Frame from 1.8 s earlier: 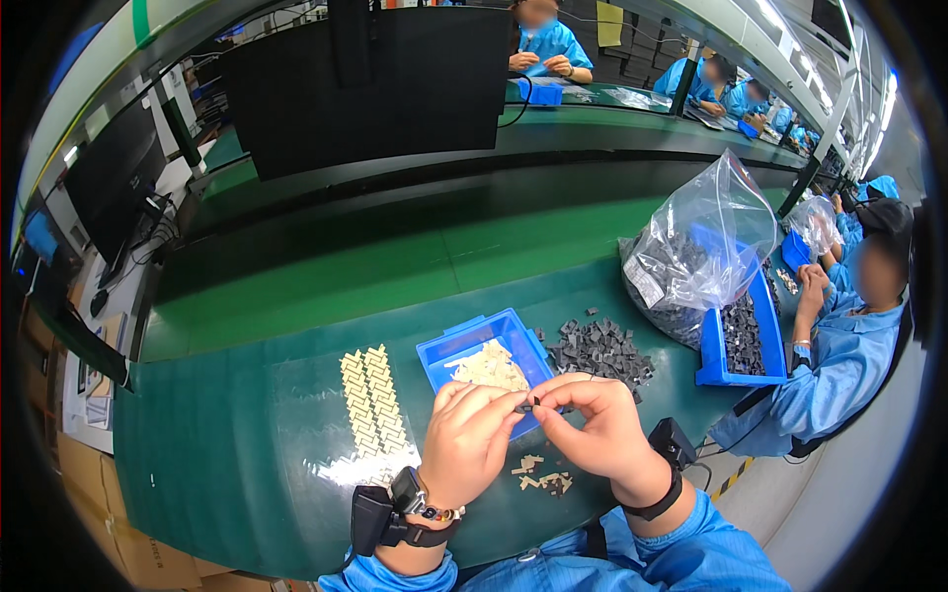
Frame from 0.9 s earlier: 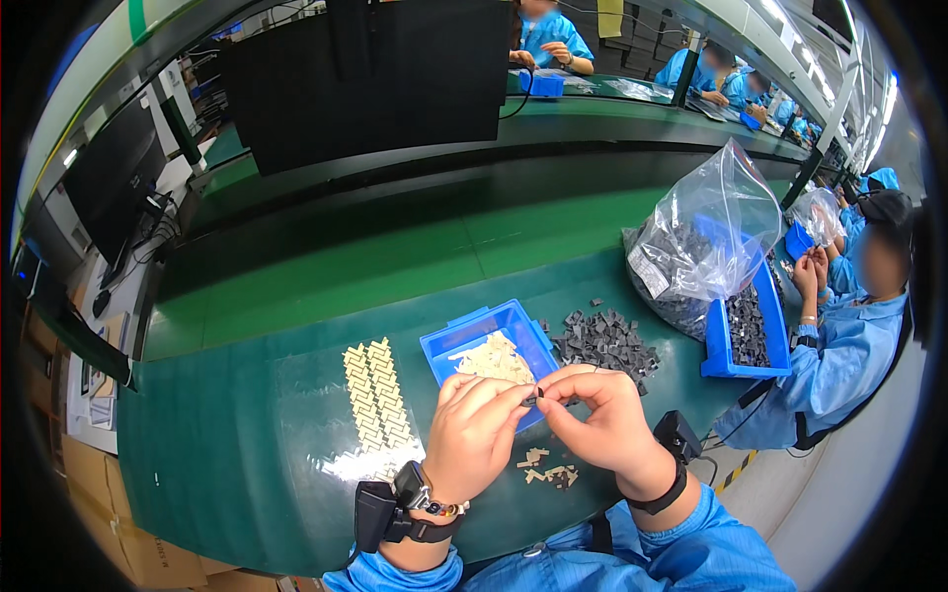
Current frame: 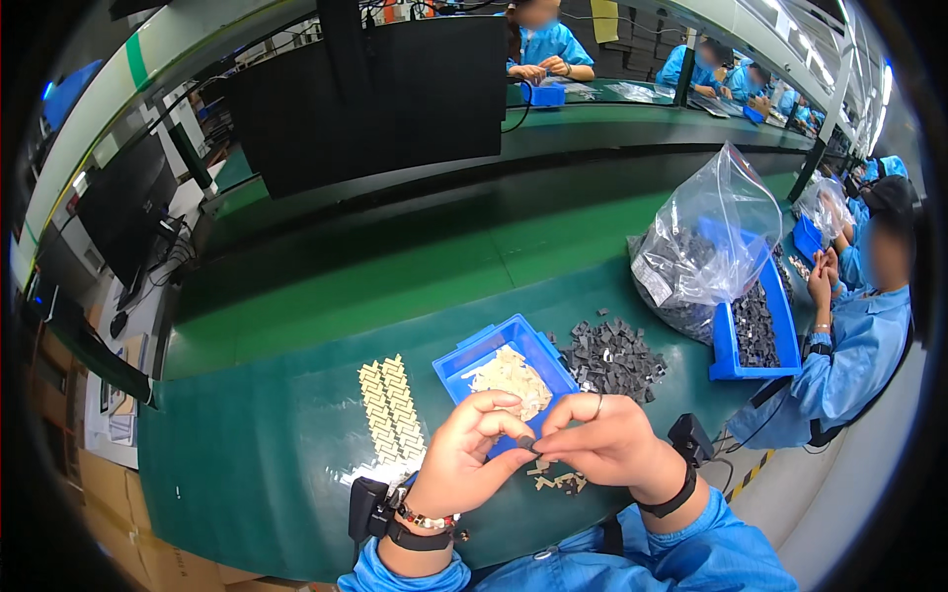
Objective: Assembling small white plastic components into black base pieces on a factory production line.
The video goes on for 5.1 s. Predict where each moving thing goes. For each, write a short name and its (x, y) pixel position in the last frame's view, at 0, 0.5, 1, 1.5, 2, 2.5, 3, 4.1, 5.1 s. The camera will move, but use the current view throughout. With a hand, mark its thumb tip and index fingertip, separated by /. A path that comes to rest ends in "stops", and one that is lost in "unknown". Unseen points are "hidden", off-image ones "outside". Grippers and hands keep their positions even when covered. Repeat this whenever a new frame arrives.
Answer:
black plastic base piece: (527, 444) (551, 473) hidden hidden hidden hidden hidden hidden hidden
small cream-backed adhesive strip: hidden hidden hidden hidden hidden (531, 418) (522, 410) (520, 405) (515, 402)
left hand: (530, 457)/(514, 395) (540, 487)/(550, 430) (469, 398)/(449, 366) (478, 404)/(464, 358) (461, 409)/(459, 356) (523, 429)/(524, 419) (513, 419)/(514, 421) (506, 413)/(510, 415) (509, 410)/(510, 403)
right hand: (548, 461)/(536, 446) (562, 479)/(553, 466) (752, 342)/(758, 320) (572, 460)/(570, 445) (575, 456)/(566, 449) (538, 425)/(528, 418) (533, 414)/(531, 409) (536, 406)/(533, 403) (526, 406)/(523, 405)

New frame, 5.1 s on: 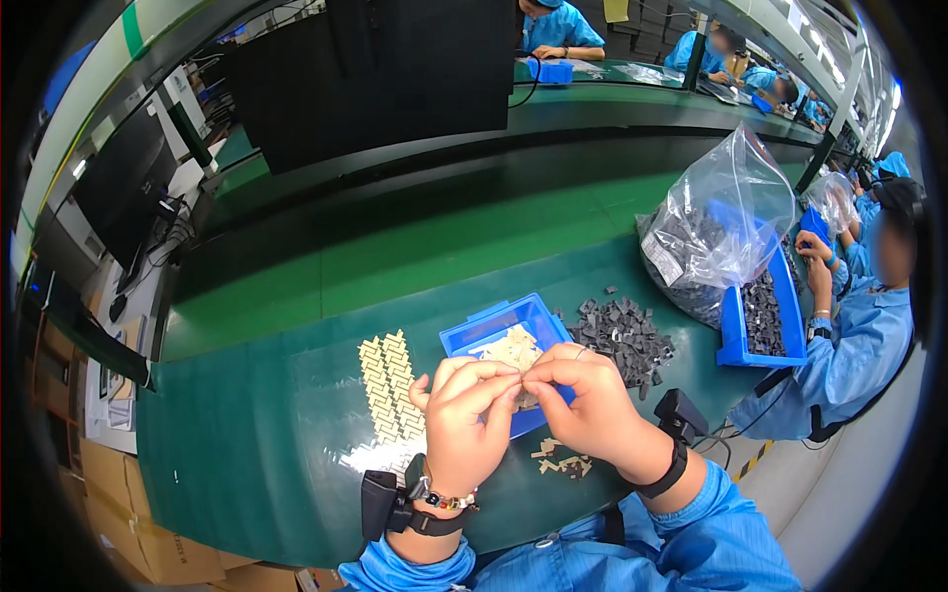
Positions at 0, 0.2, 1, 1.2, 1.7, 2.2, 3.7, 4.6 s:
small cream-backed adhesive strip: (521, 380) (521, 383) (519, 380) (515, 391) (530, 377) hidden (569, 384) (552, 380)
left hand: (515, 389)/(516, 382) (514, 390)/(514, 387) (503, 378)/(508, 387) (507, 387)/(514, 398) (519, 386)/(522, 385) (508, 383)/(506, 376) (523, 399)/(537, 385) (521, 397)/(535, 383)
right hand: (532, 384)/(530, 383) (534, 388)/(531, 387) (551, 384)/(535, 376) (543, 408)/(523, 394) (535, 390)/(534, 388) (662, 333)/(659, 304) (563, 401)/(560, 385) (553, 394)/(548, 390)

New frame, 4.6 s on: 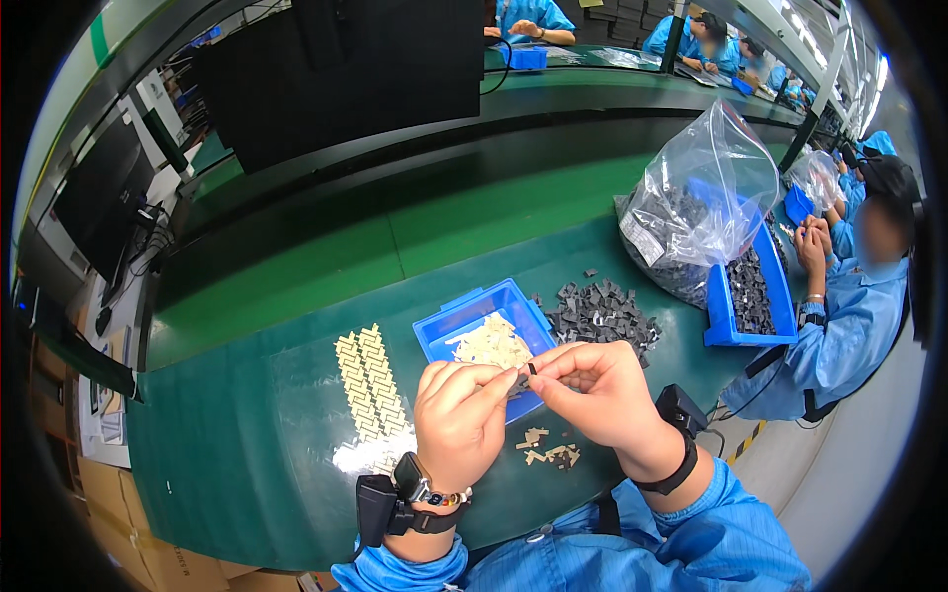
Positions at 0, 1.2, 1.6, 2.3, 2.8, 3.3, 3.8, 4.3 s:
black plastic base piece: (521, 380) (523, 384) (523, 387) (516, 421) (721, 328) hidden hidden hidden
left hand: (500, 387)/(513, 373) (501, 389)/(513, 376) (514, 398)/(516, 378) (518, 432)/(507, 388) (497, 392)/(489, 384) (476, 377)/(473, 359) (447, 386)/(473, 357) (478, 389)/(493, 376)
right hand: (533, 384)/(528, 380) (533, 386)/(530, 381) (537, 393)/(548, 385) (536, 438)/(516, 420) (730, 325)/(713, 317) (680, 364)/(678, 349) (578, 443)/(567, 433) (568, 421)/(564, 411)

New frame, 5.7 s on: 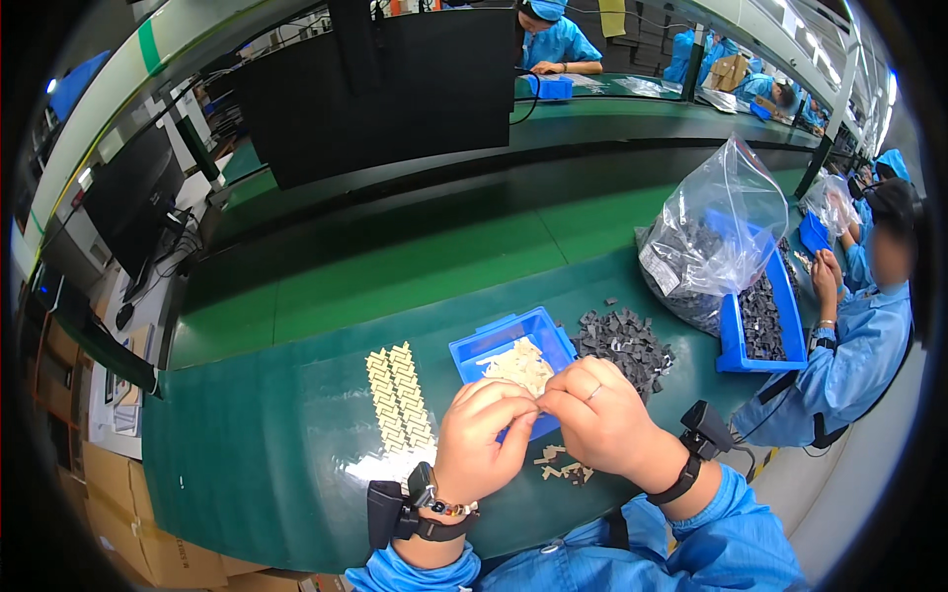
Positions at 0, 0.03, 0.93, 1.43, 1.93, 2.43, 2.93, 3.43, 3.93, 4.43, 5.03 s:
small cream-backed adhesive strip: (536, 403) (537, 403) (532, 394) (538, 391) (559, 380) (536, 385) (547, 401) (575, 397) (605, 392) (566, 404) (564, 412)
black plastic base piece: hidden hidden hidden hidden hidden hidden hidden (662, 363) (591, 405) (553, 412) (552, 417)
left hand: (530, 413)/(531, 412) (530, 413)/(530, 412) (516, 395)/(511, 393) (529, 404)/(528, 402) (510, 397)/(508, 401) (527, 409)/(532, 392) (534, 415)/(543, 407) (517, 407)/(526, 396) (552, 425)/(557, 400) (532, 419)/(545, 410) (532, 417)/(547, 409)
right hand: (556, 415)/(545, 400) (556, 414)/(545, 399) (546, 403)/(545, 401) (542, 400)/(539, 399) (564, 389)/(562, 385) (544, 406)/(542, 398) (549, 409)/(546, 406) (662, 369)/(664, 338) (597, 408)/(606, 396) (564, 418)/(566, 404) (561, 421)/(559, 420)

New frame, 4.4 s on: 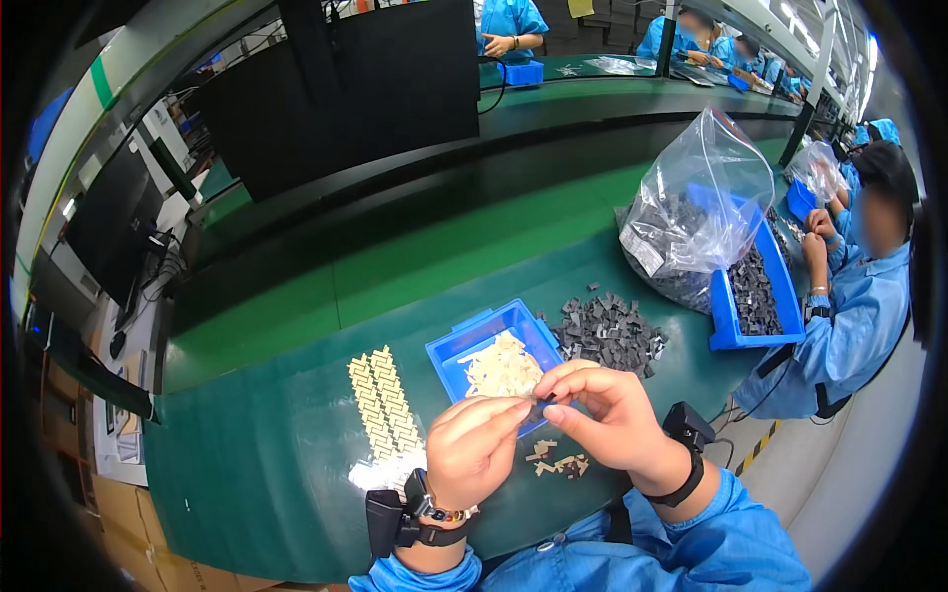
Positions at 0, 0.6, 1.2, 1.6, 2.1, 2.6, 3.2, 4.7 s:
black plastic base piece: (538, 407) (538, 412) (535, 414) (535, 415) (527, 418) (542, 407) (546, 420) (552, 454)
left hand: (517, 416)/(529, 406) (517, 413)/(531, 405) (512, 419)/(527, 405) (522, 415)/(528, 412) (514, 423)/(520, 420) (530, 418)/(528, 410) (538, 427)/(535, 417) (558, 465)/(536, 452)
right hand: (549, 413)/(550, 398) (547, 416)/(545, 415) (543, 415)/(542, 413) (544, 418)/(543, 412) (538, 421)/(536, 422) (557, 407)/(550, 404) (557, 416)/(552, 411) (566, 461)/(543, 453)

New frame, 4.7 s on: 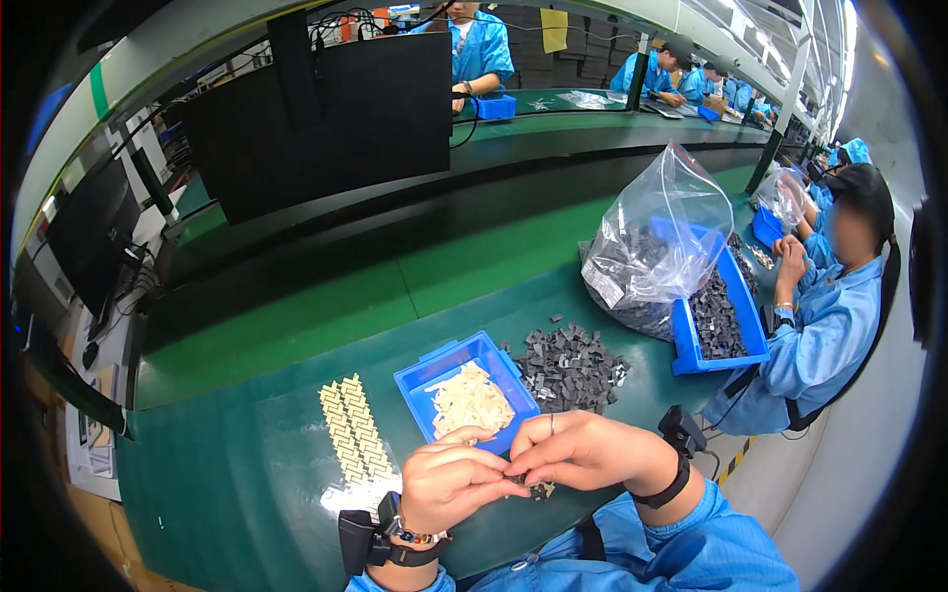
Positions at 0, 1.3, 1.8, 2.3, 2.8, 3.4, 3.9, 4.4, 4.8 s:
black plastic base piece: (517, 478) (516, 489) (520, 486) (574, 435) hidden hidden hidden hidden hidden
left hand: (524, 488)/(502, 476) (522, 505)/(495, 493) (526, 502)/(501, 491) (529, 496)/(491, 481) (486, 441)/(477, 448) (466, 425)/(465, 429) (456, 423)/(454, 427) (448, 417)/(446, 422) (466, 421)/(464, 425)
right hand: (532, 484)/(509, 476) (522, 502)/(514, 486) (526, 500)/(515, 482) (577, 437)/(575, 429) (712, 330)/(719, 314) unknown

